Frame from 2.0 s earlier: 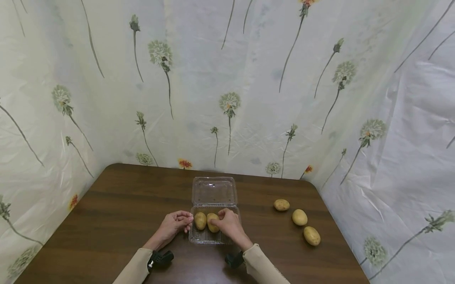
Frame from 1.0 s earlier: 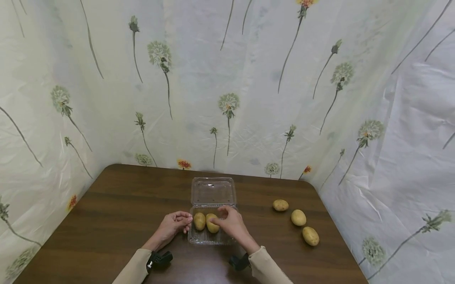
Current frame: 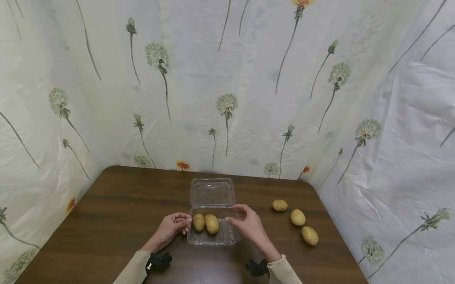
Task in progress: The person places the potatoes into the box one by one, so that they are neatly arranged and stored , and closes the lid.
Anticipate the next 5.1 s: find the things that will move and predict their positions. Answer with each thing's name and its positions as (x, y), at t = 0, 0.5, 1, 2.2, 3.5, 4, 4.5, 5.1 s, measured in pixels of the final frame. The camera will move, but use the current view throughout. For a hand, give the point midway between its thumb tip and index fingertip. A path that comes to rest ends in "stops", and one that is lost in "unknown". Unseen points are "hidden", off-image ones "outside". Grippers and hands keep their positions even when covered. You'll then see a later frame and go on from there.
right hand: (238, 209) (246, 208) (255, 209) (291, 214) (316, 217) (315, 220) (316, 224) (314, 228)

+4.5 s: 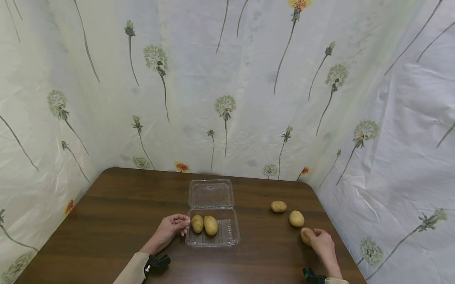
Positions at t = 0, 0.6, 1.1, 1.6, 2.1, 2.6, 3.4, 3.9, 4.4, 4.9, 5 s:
yellow potato: (307, 237) (307, 236) (306, 236) (306, 237) (307, 235) (303, 233) (290, 227) (283, 225) (276, 222) (267, 219) (265, 219)
right hand: (314, 225) (313, 229) (312, 228) (311, 230) (313, 227) (309, 224) (298, 221) (290, 222) (284, 217) (275, 214) (273, 214)

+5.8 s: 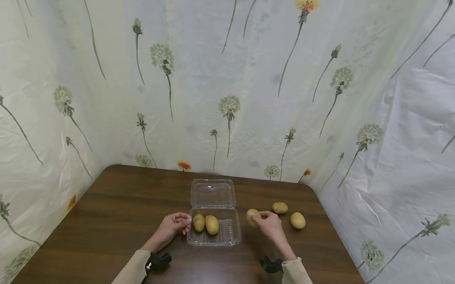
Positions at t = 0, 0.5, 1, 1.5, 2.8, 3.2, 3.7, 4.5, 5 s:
yellow potato: (254, 218) (248, 213) (239, 211) (230, 215) (223, 218) stops
right hand: (262, 212) (256, 208) (247, 206) (238, 209) (230, 213) stops

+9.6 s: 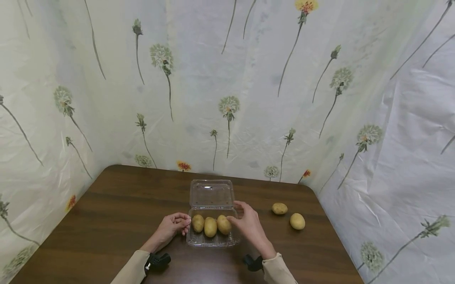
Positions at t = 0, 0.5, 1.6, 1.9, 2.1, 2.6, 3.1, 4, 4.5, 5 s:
right hand: (239, 207) (252, 207) (285, 208) (293, 207) (299, 207) (306, 207) (305, 208) (306, 213) stops

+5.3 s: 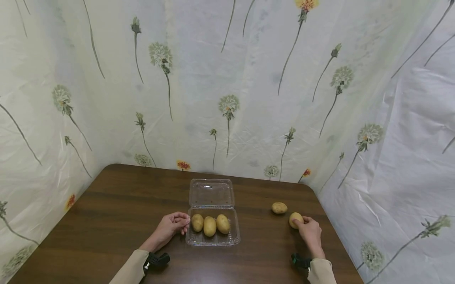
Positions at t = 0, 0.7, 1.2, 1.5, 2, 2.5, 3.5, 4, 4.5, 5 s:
pale yellow potato: (296, 221) (296, 221) (294, 218) (292, 217) (287, 213) (277, 209) (251, 207) (239, 209) (227, 214) (216, 220)
right hand: (304, 216) (304, 215) (302, 213) (300, 212) (295, 209) (286, 204) (259, 203) (247, 205) (236, 208) (224, 215)

